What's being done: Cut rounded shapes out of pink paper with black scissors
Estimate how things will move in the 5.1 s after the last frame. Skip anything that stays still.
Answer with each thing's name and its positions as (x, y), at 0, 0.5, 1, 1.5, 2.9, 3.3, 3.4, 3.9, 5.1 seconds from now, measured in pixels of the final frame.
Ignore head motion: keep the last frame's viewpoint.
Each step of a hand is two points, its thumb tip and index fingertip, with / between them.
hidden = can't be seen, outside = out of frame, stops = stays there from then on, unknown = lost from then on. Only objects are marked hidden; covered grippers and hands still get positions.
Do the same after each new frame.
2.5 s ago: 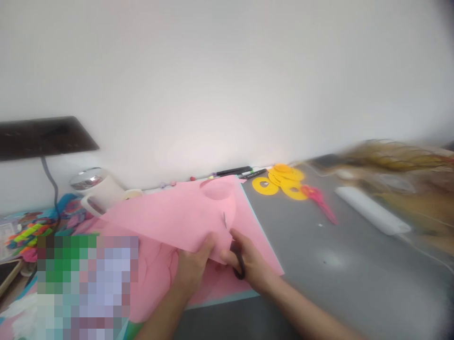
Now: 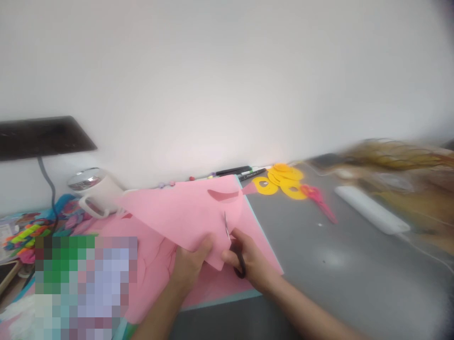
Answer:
right hand: (218, 257)/(222, 245) (214, 256)/(224, 248) (213, 255)/(225, 250) (214, 254)/(226, 249) (217, 257)/(231, 244) (214, 261)/(228, 242) (215, 261)/(227, 242) (215, 258)/(225, 241) (216, 261)/(235, 256)

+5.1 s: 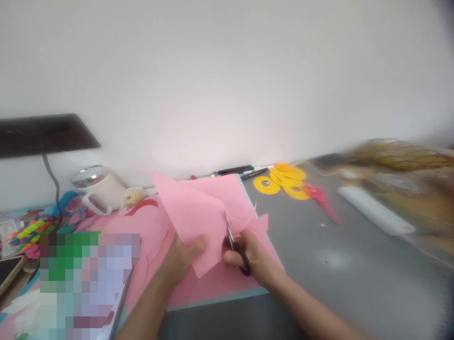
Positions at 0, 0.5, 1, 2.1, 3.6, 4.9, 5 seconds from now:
right hand: (218, 259)/(237, 254) (219, 265)/(235, 248) (221, 262)/(238, 248) (222, 265)/(231, 244) (223, 265)/(227, 237) stops

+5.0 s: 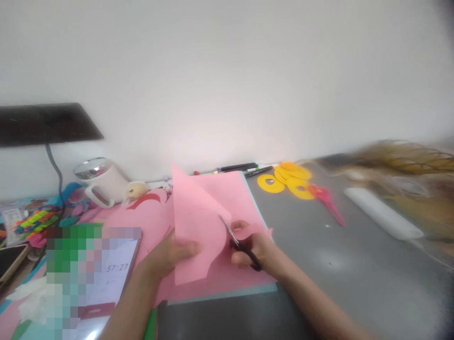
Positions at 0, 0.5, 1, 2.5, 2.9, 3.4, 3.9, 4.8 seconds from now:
pink paper sheet: (197, 222) (216, 206) (201, 206) hidden (202, 206) stops
black scissors: (239, 245) (248, 235) (235, 244) (235, 237) (237, 235) stops
left hand: (202, 244)/(211, 230) (225, 290)/(235, 247) (207, 222)/(210, 243) unknown
right hand: (229, 253)/(230, 236) (230, 237)/(242, 230) (217, 257)/(234, 232) (231, 249)/(226, 248) (232, 244)/(231, 245) (230, 246)/(231, 243) (230, 245)/(233, 240) (232, 245)/(235, 241)

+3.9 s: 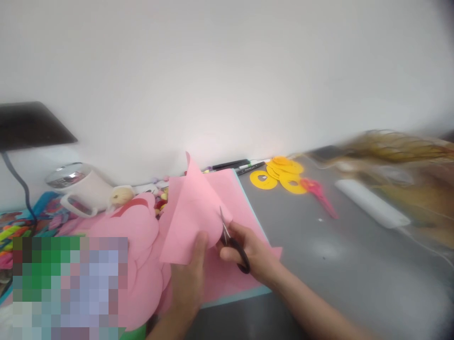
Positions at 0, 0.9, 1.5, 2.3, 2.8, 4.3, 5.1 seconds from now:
pink paper sheet: (193, 211) (192, 211) (192, 209) (191, 212) (187, 220) (188, 216) (189, 215)
black scissors: (229, 240) (230, 239) (231, 238) (225, 242) (222, 250) stops
left hand: (202, 231)/(175, 214) (202, 229)/(176, 214) (199, 226)/(174, 213) (211, 236)/(204, 231) (202, 240)/(201, 243) (198, 244)/(195, 244) (196, 237)/(194, 242)
right hand: (220, 255)/(225, 245) (222, 254)/(227, 247) (219, 254)/(226, 248) (207, 256)/(224, 247) (205, 274)/(223, 247) (209, 283)/(228, 260) (209, 281)/(225, 259)

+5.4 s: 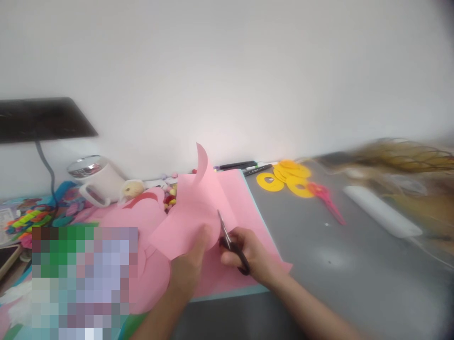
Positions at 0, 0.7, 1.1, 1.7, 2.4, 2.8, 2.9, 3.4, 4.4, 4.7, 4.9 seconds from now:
pink paper sheet: (196, 210) (193, 205) (197, 202) (194, 206) (195, 209) (190, 207) (188, 206) (187, 205) (190, 201) (204, 211) (201, 211)
black scissors: (229, 242) (237, 254) (236, 250) (225, 244) (226, 240) (222, 231) (219, 228) (220, 228) (231, 243) (261, 290) (230, 222)
left hand: (205, 239)/(201, 238) (198, 227)/(194, 232) (195, 223)/(198, 224) (196, 223)/(196, 227) (197, 226)/(196, 229) unknown
right hand: (217, 268)/(228, 248) (250, 287)/(227, 269) (232, 277)/(222, 260) (218, 265)/(216, 251) (222, 259)/(218, 252) (214, 245)/(216, 246) (212, 245)/(216, 243) (216, 243)/(220, 242) (222, 262)/(223, 261) outside/(244, 312) (233, 222)/(213, 225)

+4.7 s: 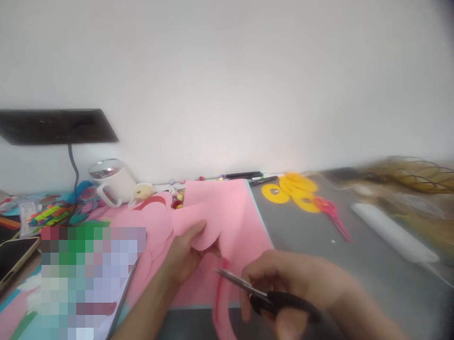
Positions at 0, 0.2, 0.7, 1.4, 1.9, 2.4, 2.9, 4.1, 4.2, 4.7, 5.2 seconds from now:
pink paper sheet: (211, 217) (208, 217) (205, 214) (207, 211) stops
black scissors: (264, 297) (236, 230) (228, 233) (230, 243) (231, 236) (231, 235) (233, 235) (233, 238) stops
left hand: (208, 221)/(212, 233) (203, 221)/(204, 220) (198, 221)/(198, 223) (197, 221)/(203, 226) (198, 226)/(201, 229) (201, 239)/(197, 233) (202, 237)/(198, 229) (199, 234)/(199, 232) (198, 234)/(198, 231) (199, 241)/(199, 229) (199, 235)/(200, 231)
right hand: outside/(247, 318) (240, 230)/(219, 231) (222, 235)/(217, 241) (223, 253)/(226, 263) (224, 247)/(226, 252) (227, 245)/(229, 250) (230, 251)/(229, 249) (228, 254)/(228, 248) (227, 256)/(229, 249) (228, 259)/(227, 249) (225, 261)/(229, 250)

